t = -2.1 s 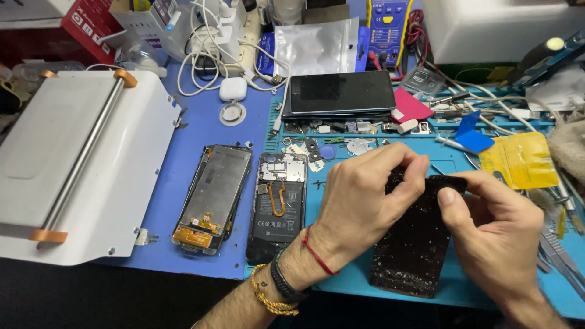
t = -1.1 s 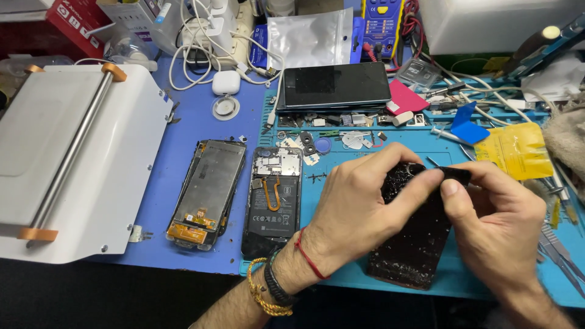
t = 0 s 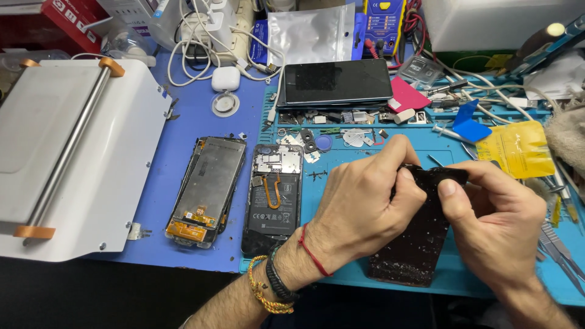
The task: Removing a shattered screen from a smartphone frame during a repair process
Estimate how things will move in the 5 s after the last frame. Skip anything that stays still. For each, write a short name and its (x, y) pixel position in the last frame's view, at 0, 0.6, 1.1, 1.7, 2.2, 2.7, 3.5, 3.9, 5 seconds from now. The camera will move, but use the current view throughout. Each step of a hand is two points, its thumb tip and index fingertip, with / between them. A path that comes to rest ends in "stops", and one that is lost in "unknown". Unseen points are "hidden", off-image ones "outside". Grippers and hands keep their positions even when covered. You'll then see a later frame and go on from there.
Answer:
left hand: (408, 176)/(409, 170) (404, 177)/(402, 171) (425, 176)/(415, 172) (422, 176)/(410, 173) (415, 174)/(405, 168) (414, 187)/(404, 169) (405, 198)/(401, 172) stops
right hand: (447, 182)/(446, 175) (444, 180)/(441, 174) (450, 178)/(448, 172) (451, 179)/(449, 173) (461, 182)/(444, 175) (418, 178)/(430, 177) (419, 175)/(426, 180) (420, 172)/(427, 177) (427, 181)/(429, 181)

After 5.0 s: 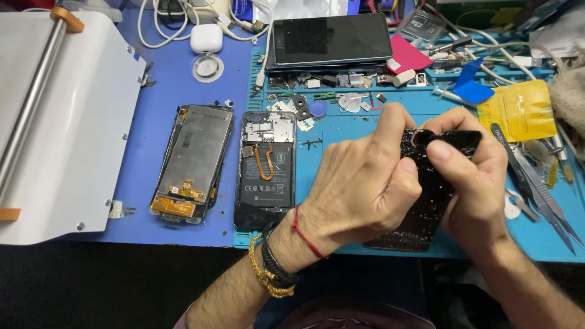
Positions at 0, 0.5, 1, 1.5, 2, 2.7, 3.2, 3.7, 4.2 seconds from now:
left hand: (409, 162)/(405, 136) (409, 162)/(405, 134) (408, 159)/(404, 136) (409, 159)/(406, 135) (409, 159)/(404, 134) (416, 158)/(406, 135) (423, 145)/(409, 133) stops
right hand: (432, 145)/(432, 146) (428, 146)/(429, 144) (423, 140)/(425, 144) (419, 148)/(425, 144) (424, 154)/(426, 141) (426, 143)/(429, 146) (433, 132)/(440, 134) (433, 136)/(436, 139) (439, 132)/(440, 145)

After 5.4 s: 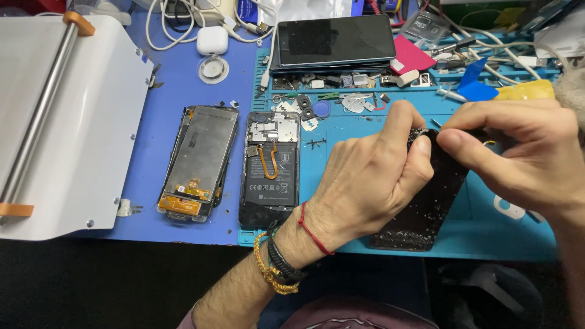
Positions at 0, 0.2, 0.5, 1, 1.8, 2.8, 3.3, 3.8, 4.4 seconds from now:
right hand: (443, 130)/(449, 143) (460, 125)/(443, 139) (449, 130)/(449, 139) (461, 122)/(445, 139) (445, 132)/(447, 141) (460, 121)/(454, 138) (467, 118)/(459, 132) (475, 122)/(458, 129) (470, 124)/(458, 132)

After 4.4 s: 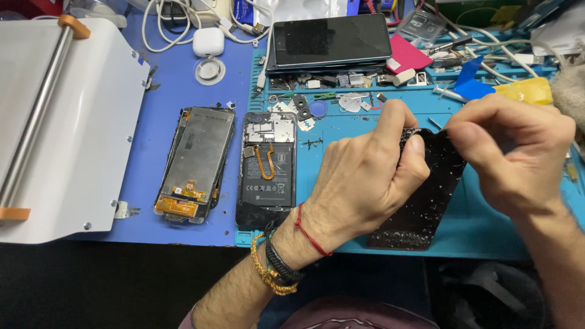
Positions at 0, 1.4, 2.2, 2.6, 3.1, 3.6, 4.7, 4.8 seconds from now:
shattered black phone screen: (419, 188) (416, 188) (413, 188) (412, 187) (413, 188) (417, 188) (435, 196) (435, 196)
left hand: (417, 144)/(408, 131) (414, 144)/(405, 130) (410, 142)/(401, 131) (406, 141)/(398, 130) (408, 141)/(401, 129) (422, 138)/(409, 122) (444, 144)/(422, 144) (444, 145)/(424, 147)
right hand: (465, 123)/(453, 131) (469, 129)/(457, 129) (471, 129)/(459, 136) (479, 132)/(465, 135) (487, 118)/(485, 98) (430, 139)/(427, 144) (456, 147)/(445, 145) (457, 147)/(445, 145)

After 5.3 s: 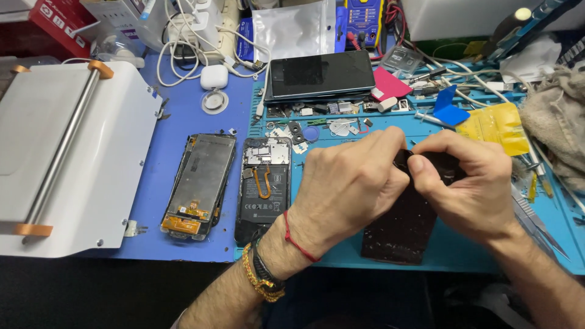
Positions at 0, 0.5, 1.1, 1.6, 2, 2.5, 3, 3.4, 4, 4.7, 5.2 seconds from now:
left hand: (389, 163)/(389, 158) (404, 155)/(397, 158) (410, 152)/(398, 160) (407, 154)/(397, 162) (408, 152)/(398, 160) (408, 152)/(398, 160) (412, 164)/(396, 160) (399, 162)/(395, 161) (411, 162)/(401, 157) (392, 161)/(390, 161) (390, 157)/(392, 158)

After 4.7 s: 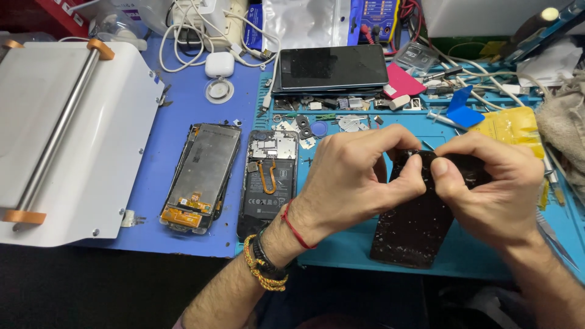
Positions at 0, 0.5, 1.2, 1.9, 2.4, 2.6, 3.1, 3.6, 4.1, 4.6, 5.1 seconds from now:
left hand: (417, 161)/(414, 161) (415, 157)/(417, 158) (409, 166)/(417, 159) (418, 161)/(414, 162) (401, 143)/(412, 152) (427, 153)/(413, 162) (419, 155)/(416, 156) (406, 151)/(416, 149) (407, 145)/(405, 155) (415, 149)/(415, 150) (428, 158)/(425, 148)

